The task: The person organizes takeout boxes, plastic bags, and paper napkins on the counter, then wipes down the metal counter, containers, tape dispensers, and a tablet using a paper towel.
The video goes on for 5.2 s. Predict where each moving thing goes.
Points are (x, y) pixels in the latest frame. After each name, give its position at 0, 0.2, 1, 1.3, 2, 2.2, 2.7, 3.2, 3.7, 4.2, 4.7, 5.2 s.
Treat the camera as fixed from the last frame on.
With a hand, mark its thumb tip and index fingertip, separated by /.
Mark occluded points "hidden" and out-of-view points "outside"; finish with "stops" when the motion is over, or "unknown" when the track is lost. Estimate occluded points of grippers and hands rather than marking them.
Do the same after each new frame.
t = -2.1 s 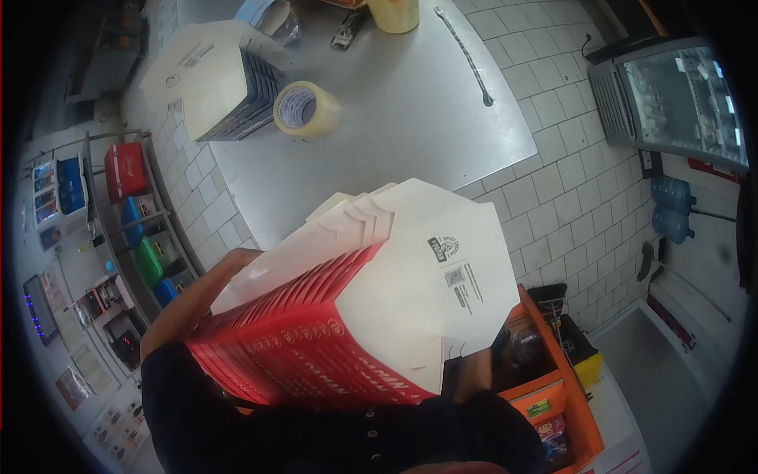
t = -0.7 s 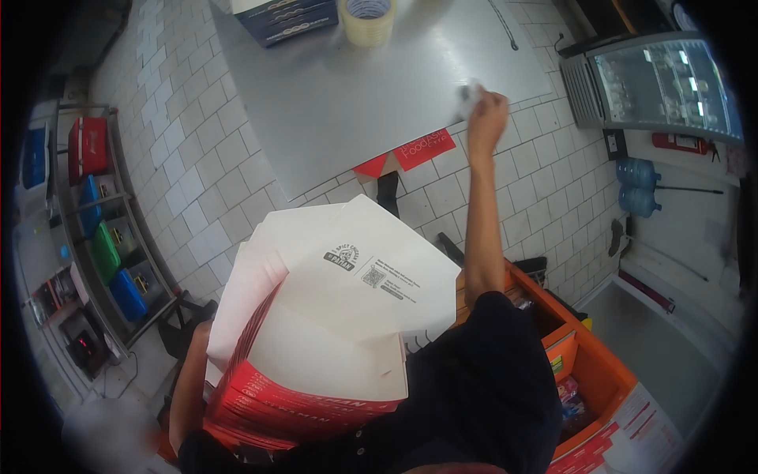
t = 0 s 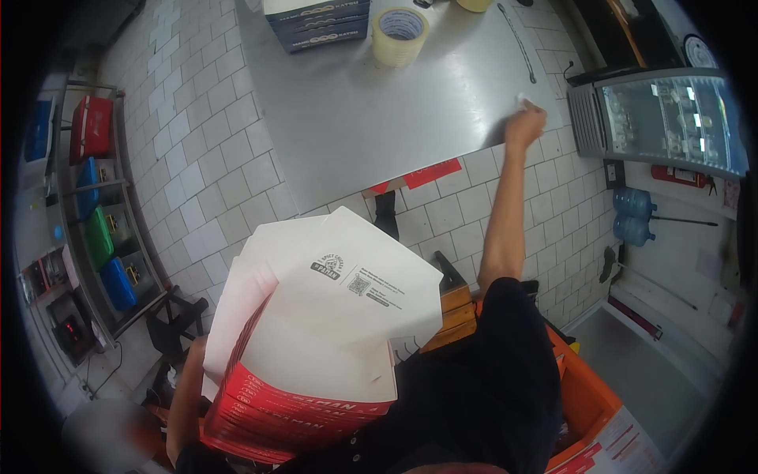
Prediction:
stack of red takeout boxes: hidden hidden hidden hidden hidden hidden hidden (283, 321) (247, 290) (229, 287) (204, 252) (193, 283)
crumpled white paper towel: (521, 103) (354, 118) (404, 83) (448, 54) (442, 52) (477, 42) (240, 195) hidden hidden hidden hidden (356, 324)
right hand: (514, 108)/(514, 100) (362, 133)/(359, 123) (414, 82)/(409, 69) (460, 59)/(455, 46) (453, 60)/(449, 47) (482, 49)/(480, 36) (252, 201)/(246, 199) (404, 254)/(399, 238) (332, 294)/(329, 277) (335, 298)/(332, 277) (380, 271)/(390, 237) (360, 326)/(372, 314)

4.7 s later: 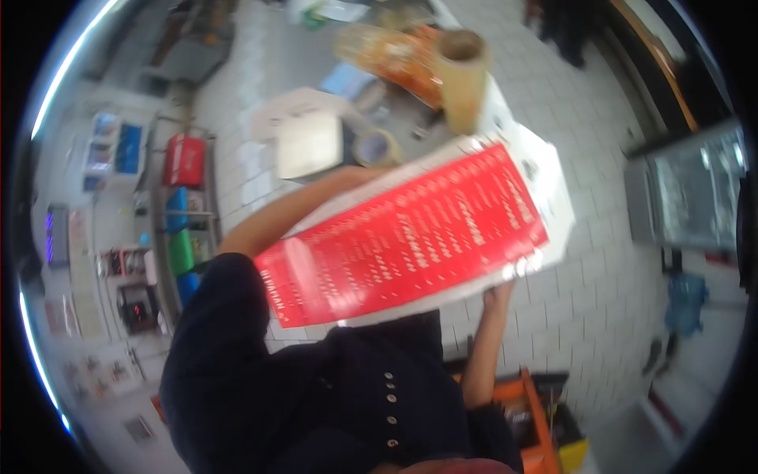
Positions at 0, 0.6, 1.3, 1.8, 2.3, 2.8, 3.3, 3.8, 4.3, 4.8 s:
stack of red takeout boxes: (409, 235) (404, 255) stops
crumpled white paper towel: hidden (474, 317) (358, 266) (292, 233) (294, 150) (333, 221) (312, 159) (277, 103) (279, 97) (292, 189)
stack of blue takeout boxes: (310, 142) (310, 142) (310, 142) (291, 140) (222, 100) (227, 70) (232, 75) (227, 79) (224, 82) (274, 119)
right hand: (508, 252)/(509, 243) (478, 316)/(486, 308) (325, 349)/(329, 346) (291, 240)/(294, 230) (288, 158)/(293, 156) (327, 221)/(334, 221) (308, 162)/(315, 158) (273, 111)/(278, 107) (279, 108)/(283, 104) (285, 196)/(294, 190)

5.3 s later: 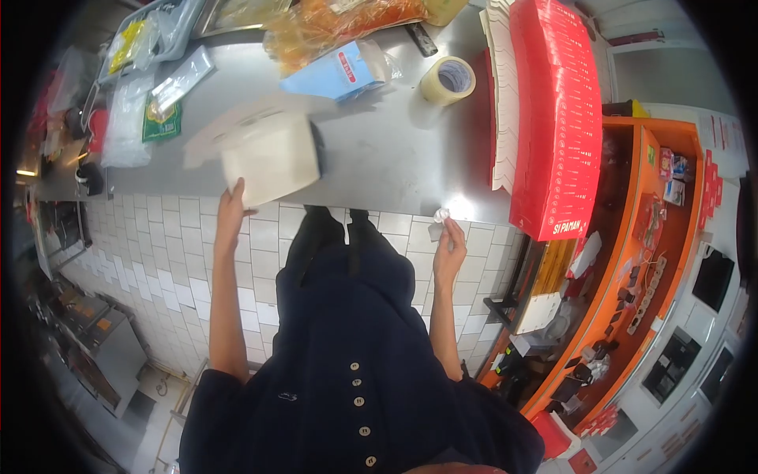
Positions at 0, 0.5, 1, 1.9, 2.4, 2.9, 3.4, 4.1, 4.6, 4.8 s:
crumpled white paper towel: (438, 222) (423, 230) (417, 245) (376, 58) (382, 68) (350, 77) (335, 60) (315, 40) (352, 61) (356, 72)
stack of blue takeout boxes: (270, 154) (238, 117) (238, 117) (231, 126) (220, 152) stops
roll of clear packing tape: (448, 81) (448, 81) (411, 100) (417, 108) stops
light blue packet: (336, 72) (336, 72) (336, 72) (320, 82) (298, 116) stops
bag of orange sauce packets: (341, 24) (341, 24) (341, 24) (341, 24) (341, 24) (343, 14) (334, 3) outside stops
small crumpled clear plastic wrapper: hidden hidden hidden hidden (147, 28) (147, 28) (147, 28) (147, 28) (256, 44) (283, 52)
left hand: (244, 178)/(245, 180) (439, 129)/(449, 107) (393, 101)/(394, 77) (241, 82)/(242, 92) (226, 114)/(232, 103) (232, 112)/(237, 105) (232, 110)/(237, 105) (232, 113)/(236, 106) (266, 71)/(266, 67) (282, 76)/(285, 67)
right hand: (447, 231)/(447, 219) (427, 240)/(430, 229) (420, 251)/(425, 241) (361, 49)/(368, 45) (366, 55)/(375, 51) (331, 49)/(336, 47) (316, 33)/(324, 30) (295, 41)/(293, 36) (333, 52)/(343, 51) (331, 64)/(344, 67)

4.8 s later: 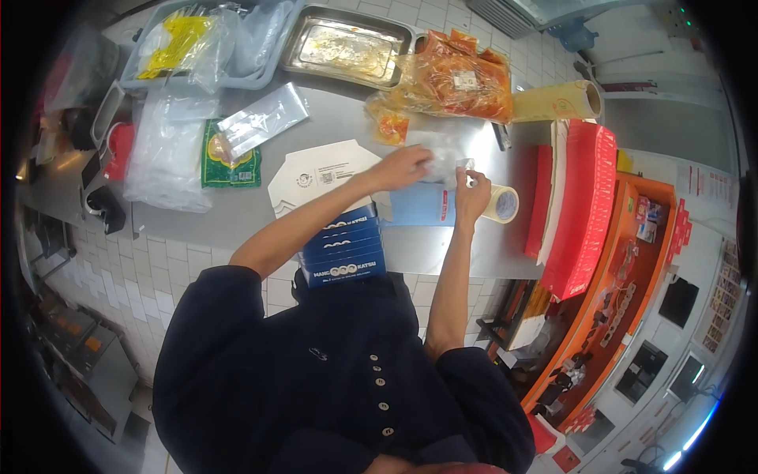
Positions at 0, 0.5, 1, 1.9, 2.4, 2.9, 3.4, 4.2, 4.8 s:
crumpled white paper towel: (465, 169) (446, 166) stops
small crumpled clear plastic wrapper: (436, 154) (338, 139) stops
large clear plastic bag: (166, 172) (166, 172) (167, 181) (175, 171) (174, 178) (152, 194) (166, 192) (153, 211) (169, 219)
left hand: (424, 173)/(422, 161) (292, 185)/(295, 166) (154, 187)/(152, 183) (164, 180)/(162, 172) (159, 175)/(158, 167) (148, 172)/(150, 169) (97, 265)/(104, 265) (134, 195)/(130, 177) (156, 202)/(154, 185)
right hand: (464, 171)/(470, 174) (440, 165)/(451, 165) (435, 223)/(433, 219) (344, 322)/(340, 320) (288, 347)/(286, 349) (151, 218)/(155, 211) (153, 215)/(157, 204) (145, 209)/(148, 196) (161, 237)/(170, 224)

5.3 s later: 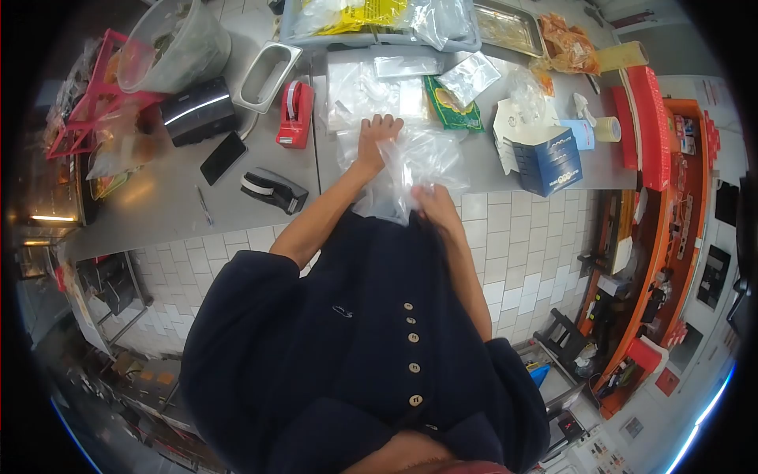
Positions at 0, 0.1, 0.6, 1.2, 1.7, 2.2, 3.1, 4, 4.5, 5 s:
large clear plastic bag: (403, 178) (406, 188) (530, 324) (529, 216) (484, 183) (509, 126) (493, 105) stops
large pack of white plastic bags: (375, 92) (375, 92) (375, 92) (376, 94) (393, 76) (386, 163) (392, 157) stops
small flat pack of clear bags: (406, 66) (406, 66) (406, 66) (406, 66) (406, 66) (406, 66) (388, 56) (466, 42) (461, 15) (452, 7)
small shiny pack of clear bags: (469, 78) (469, 78) (469, 78) (469, 78) (469, 78) (469, 78) (477, 77) (444, 8) (458, 9) hidden
left hand: (395, 134)/(398, 129) (390, 130)/(394, 126) (385, 128)/(390, 124) (377, 112)/(369, 99) (392, 51)/(388, 49) (402, 198)/(398, 196) (398, 67)/(380, 66) (443, 22)/(432, 20) (445, 16)/outside (405, 13)/(401, 3)
right hand: (415, 185)/(414, 191) (425, 210)/(425, 216) (534, 308)/(529, 296) (584, 250)/(580, 234) (533, 153)/(536, 142) (566, 81)/(571, 82) (478, 83)/(492, 70) (453, 1)/outside outside (445, 22)/(439, 17)

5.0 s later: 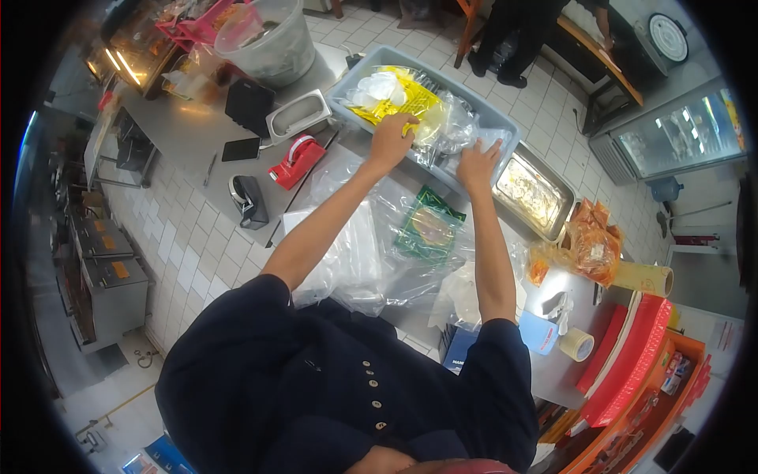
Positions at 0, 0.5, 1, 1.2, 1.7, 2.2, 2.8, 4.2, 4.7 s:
large clear plastic bag: (420, 255) (420, 255) (420, 255) (426, 265) (341, 246) (328, 243) (238, 272) (154, 290) (151, 298)
yellow printed plastic bag: (409, 104) (439, 133) (510, 300) (551, 305) (504, 257) (502, 236) stops
left hand: (414, 133)/(418, 121) (417, 150)/(421, 145) (382, 263)/(380, 242) (399, 241)/(395, 239) (276, 200)/(278, 205) (254, 218)/(256, 226) (268, 276)/(271, 268) (149, 280)/(142, 274) (163, 292)/(153, 282)
right hand: (467, 160)/(468, 153) (477, 203)/(480, 191) (511, 290)/(516, 284) (551, 294)/(555, 298) (460, 254)/(497, 247) (398, 238)/(404, 240) (310, 277)/(312, 283) (228, 269)/(230, 261) (186, 263)/(188, 259)

